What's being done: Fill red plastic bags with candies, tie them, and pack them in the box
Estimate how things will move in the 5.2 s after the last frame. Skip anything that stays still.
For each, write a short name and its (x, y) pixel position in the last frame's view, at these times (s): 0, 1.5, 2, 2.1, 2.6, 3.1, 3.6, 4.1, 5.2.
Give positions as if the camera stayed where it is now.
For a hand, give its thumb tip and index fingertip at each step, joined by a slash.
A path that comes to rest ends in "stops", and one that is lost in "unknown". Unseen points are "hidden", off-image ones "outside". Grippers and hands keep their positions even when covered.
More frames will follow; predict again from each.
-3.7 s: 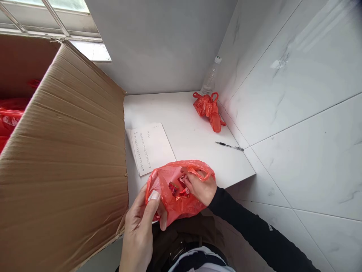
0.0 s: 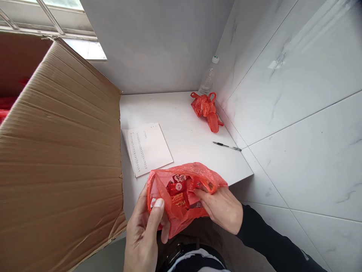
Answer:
red plastic bag of candies: (182, 196) hidden (180, 197) (178, 198) (178, 206) (186, 223) (177, 226) (165, 228) (172, 211)

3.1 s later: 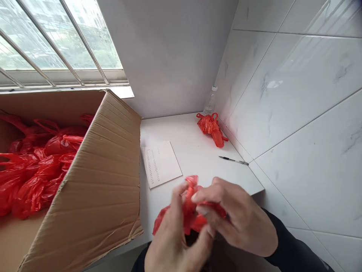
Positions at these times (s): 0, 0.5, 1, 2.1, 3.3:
red plastic bag of candies: (189, 210) (185, 218) (175, 220) (180, 207) (185, 195)
left hand: (204, 215)/(190, 186) (197, 213)/(194, 205) (193, 204)/(198, 209) (185, 198)/(182, 203) (171, 211)/(170, 224)
right hand: (202, 207)/(194, 205) (188, 199)/(181, 193) (185, 203)/(181, 202) (188, 196)/(182, 189) (208, 165)/(206, 171)

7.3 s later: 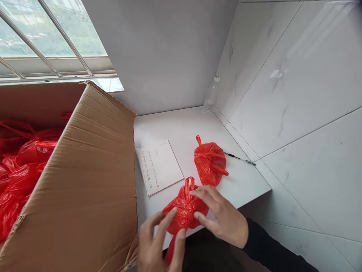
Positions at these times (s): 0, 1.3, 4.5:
red plastic bag of candies: (186, 209) (195, 217) (185, 226)
left hand: (176, 231)/(175, 211) (158, 221)/(158, 213) (159, 225)/(157, 208)
right hand: (198, 212)/(190, 195) (235, 183)/(233, 177) (208, 216)/(200, 200)

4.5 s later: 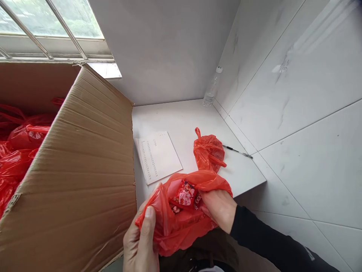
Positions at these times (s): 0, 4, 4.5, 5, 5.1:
red plastic bag of candies: (184, 210) outside (193, 233) (177, 240) (176, 238)
right hand: (205, 205)/(198, 190) (219, 260)/outside (222, 230)/(217, 224) (198, 217)/(183, 221) (199, 219)/(184, 225)

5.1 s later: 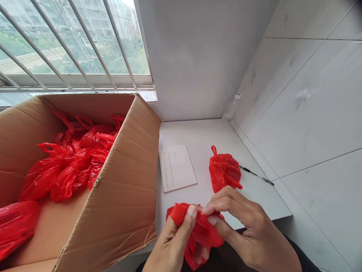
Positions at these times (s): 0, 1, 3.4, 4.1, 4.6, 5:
red plastic bag of candies: (225, 171) (225, 171) (225, 171) (225, 171) (214, 183) (204, 191)
left hand: (195, 208)/(206, 223) (189, 225)/(195, 203) unknown
right hand: (214, 220)/(203, 220) (202, 206)/(199, 208) (243, 174)/(239, 170) (234, 162)/(230, 155) (224, 172)/(222, 174) (218, 183)/(218, 186)

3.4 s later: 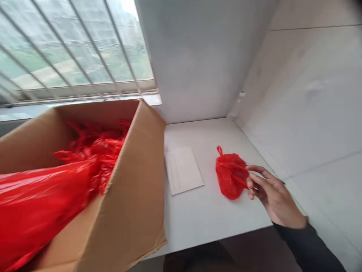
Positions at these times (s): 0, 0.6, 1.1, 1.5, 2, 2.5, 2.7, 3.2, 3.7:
red plastic bag of candies: (231, 175) (231, 175) (222, 183) (214, 192) (219, 196) (216, 193) (217, 194) (217, 201) (216, 200)
right hand: (253, 176)/(248, 171) (243, 162)/(238, 155) (232, 173)/(230, 175) (226, 185)/(227, 188) (222, 178)/(224, 185) (229, 188)/(227, 172) (226, 200)/(223, 177) (235, 198)/(231, 187) (245, 188)/(242, 177)

